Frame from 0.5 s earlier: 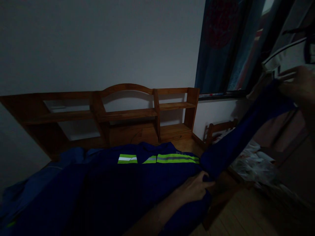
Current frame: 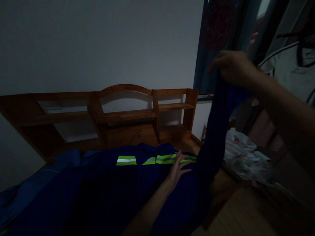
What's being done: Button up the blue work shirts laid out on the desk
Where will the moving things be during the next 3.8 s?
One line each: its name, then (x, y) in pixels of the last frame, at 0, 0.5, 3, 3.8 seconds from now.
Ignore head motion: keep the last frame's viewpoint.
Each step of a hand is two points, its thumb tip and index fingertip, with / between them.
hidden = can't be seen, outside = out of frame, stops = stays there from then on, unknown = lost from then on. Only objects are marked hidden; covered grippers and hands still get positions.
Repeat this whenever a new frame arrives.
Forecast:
dark blue work shirt with reflective stripes: (139, 193) (135, 196) (136, 202) (131, 204)
left hand: (180, 156)/(181, 150) (104, 183)/(107, 176) (131, 167)/(130, 176) (134, 152)/(137, 149)
right hand: (221, 67)/(212, 72) (131, 194)/(120, 181) (191, 155)/(191, 158) (194, 147)/(196, 140)

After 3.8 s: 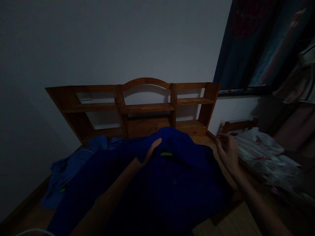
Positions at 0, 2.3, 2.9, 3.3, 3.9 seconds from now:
dark blue work shirt with reflective stripes: (157, 183) (160, 180) (160, 179) (160, 179) (163, 177)
left hand: (160, 139)/(161, 137) (139, 150)/(138, 146) (131, 158)/(129, 146) (130, 157)/(128, 146) (133, 157)/(131, 147)
right hand: (218, 140)/(219, 134) (197, 163)/(201, 151) (211, 193)/(201, 178) unknown

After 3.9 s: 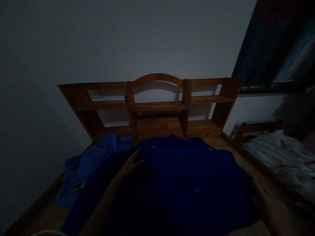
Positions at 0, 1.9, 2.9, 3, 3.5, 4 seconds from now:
left hand: (144, 160)/(141, 147) (143, 160)/(140, 148) (177, 138)/(176, 137) (176, 135)/(175, 135) (173, 128)/(175, 132) (179, 134)/(171, 125)

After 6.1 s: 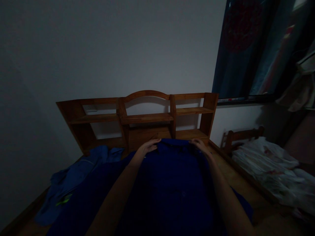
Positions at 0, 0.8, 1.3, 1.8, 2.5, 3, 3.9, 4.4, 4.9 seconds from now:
left hand: (161, 141)/(162, 141) (164, 139)/(162, 140) (162, 137)/(164, 141) (159, 135)/(158, 131) (166, 146)/(165, 142) (163, 140)/(165, 139) (164, 140)/(162, 134) (168, 145)/(167, 140) (165, 138)/(164, 138)
right hand: (190, 139)/(192, 142) (193, 143)/(193, 142) (195, 142)/(194, 143) (196, 142)/(197, 138) (186, 144)/(190, 137) (185, 144)/(185, 139) (195, 142)/(194, 141) (186, 142)/(187, 137) (194, 143)/(193, 142)

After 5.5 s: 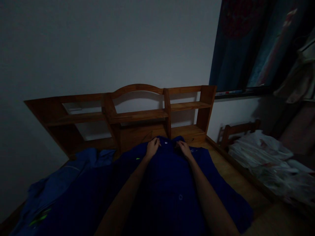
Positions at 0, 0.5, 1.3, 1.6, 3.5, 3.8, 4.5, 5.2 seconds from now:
dark blue work shirt with reflective stripes: (163, 191) (163, 193) (159, 203) (144, 225) (156, 208) (158, 206) (160, 203) (160, 201)
left hand: (159, 139)/(161, 141) (147, 147)/(150, 147) unknown
right hand: (178, 142)/(178, 146) (180, 141)/(178, 143) (110, 206)/(108, 189) (82, 230)/(77, 200) (195, 163)/(194, 161) (201, 177)/(202, 172) (200, 175)/(204, 172) (202, 175)/(206, 170)

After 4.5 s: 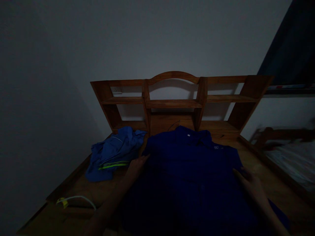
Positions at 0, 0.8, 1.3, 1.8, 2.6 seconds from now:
left hand: (143, 164)/(150, 155) (160, 137)/(157, 138) (161, 132)/(159, 136) (157, 141)/(155, 142) (167, 147)/(166, 138)

